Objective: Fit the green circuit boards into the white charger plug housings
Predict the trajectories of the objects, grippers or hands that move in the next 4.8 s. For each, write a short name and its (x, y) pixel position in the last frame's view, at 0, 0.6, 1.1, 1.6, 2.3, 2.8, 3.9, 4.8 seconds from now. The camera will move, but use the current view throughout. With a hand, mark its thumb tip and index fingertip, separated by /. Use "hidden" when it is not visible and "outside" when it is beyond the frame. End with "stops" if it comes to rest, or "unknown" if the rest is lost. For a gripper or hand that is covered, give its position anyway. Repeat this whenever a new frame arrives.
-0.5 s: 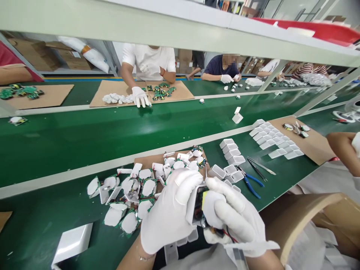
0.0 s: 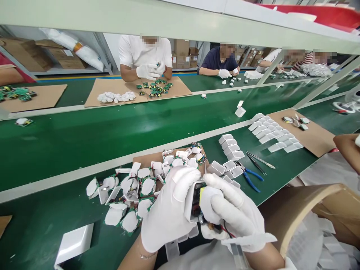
white charger plug housing: (191, 202) (191, 200) (192, 201) (194, 200) (200, 195) (201, 195) (198, 193) (190, 199)
green circuit board with white pad and wired cover: (208, 205) (208, 203) (209, 205) (206, 203) (201, 192) (201, 193) (199, 190) (193, 197)
left hand: (195, 198)/(199, 176) (195, 197)/(202, 175) (198, 198)/(201, 175) (198, 196)/(202, 176) (200, 195)/(209, 175) (208, 203)/(209, 173) (205, 201)/(206, 172) (204, 215)/(200, 184)
right hand: (203, 222)/(202, 197) (207, 217)/(207, 196) (210, 221)/(208, 201) (236, 200)/(231, 155) (205, 181)/(195, 154) (198, 189)/(193, 159) (207, 195)/(200, 156) (201, 195)/(193, 194)

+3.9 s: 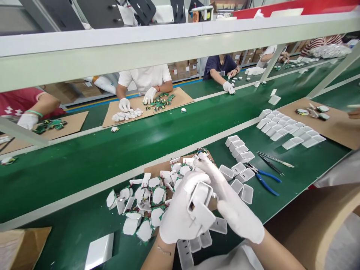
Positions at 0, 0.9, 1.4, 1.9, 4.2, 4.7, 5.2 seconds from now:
white charger plug housing: (200, 198) (190, 204) (198, 209) hidden (197, 204) (203, 201) (201, 205)
green circuit board with white pad and wired cover: (201, 195) (193, 202) (199, 209) hidden hidden hidden (201, 204)
left hand: (208, 206)/(206, 177) (205, 220)/(203, 190) (207, 218)/(205, 184) unknown
right hand: (207, 199)/(200, 162) (199, 200)/(188, 198) (172, 196)/(183, 194) (204, 190)/(202, 192) (201, 222)/(183, 177) (195, 213)/(177, 176) (213, 185)/(202, 176)

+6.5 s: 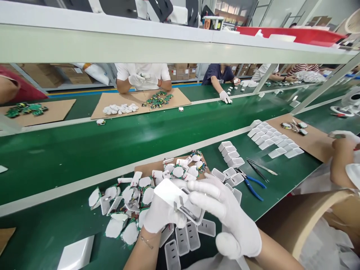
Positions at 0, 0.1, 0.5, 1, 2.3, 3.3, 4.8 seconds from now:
white charger plug housing: (191, 210) (190, 208) (198, 202) (218, 228) (178, 191) (191, 197) (195, 209)
green circuit board with white pad and wired cover: (192, 208) (191, 207) hidden hidden (183, 183) (195, 188) (197, 203)
left hand: (179, 188)/(186, 189) (181, 187)/(187, 187) (204, 209)/(199, 195) (206, 233)/(219, 203) (170, 198)/(186, 171) (182, 196)/(198, 173) (193, 204)/(203, 183)
right hand: (217, 252)/(192, 197) (208, 255)/(184, 197) (199, 215)/(194, 189) (221, 218)/(219, 178) (223, 185)/(211, 179) (205, 189)/(204, 198) (195, 204)/(180, 171)

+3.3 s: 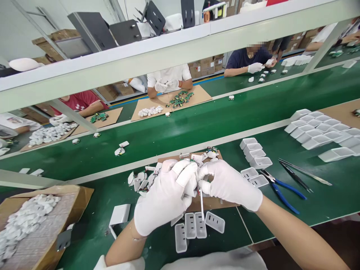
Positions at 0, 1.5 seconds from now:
white charger plug housing: (190, 187) (191, 197)
green circuit board with white pad and wired cover: (195, 180) (194, 193)
left hand: (182, 185)/(197, 167) (192, 194)/(200, 176)
right hand: (206, 183)/(202, 190) (191, 193)/(183, 163)

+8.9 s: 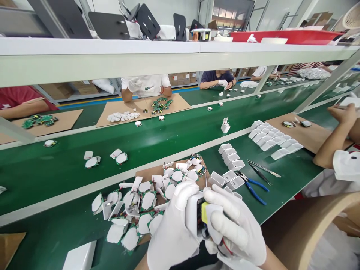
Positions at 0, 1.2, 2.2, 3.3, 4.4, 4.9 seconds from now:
white charger plug housing: (193, 215) (195, 208) (199, 211) (195, 211) (194, 210) (194, 206)
left hand: (197, 214)/(202, 189) (204, 215)/(200, 188) (207, 219)/(204, 191) (197, 208)/(200, 191) (204, 217)/(197, 188) (208, 218)/(199, 186)

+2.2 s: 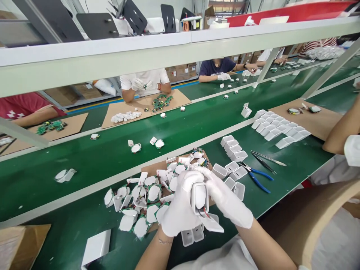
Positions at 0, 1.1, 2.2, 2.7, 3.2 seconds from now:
left hand: (208, 207)/(204, 180) (198, 197)/(200, 181) (205, 204)/(197, 178) (209, 206)/(199, 176) (212, 209)/(200, 176)
right hand: (200, 180)/(189, 166) (210, 200)/(204, 208) (190, 201)/(188, 165) (191, 202)/(189, 164) (189, 195)/(189, 165)

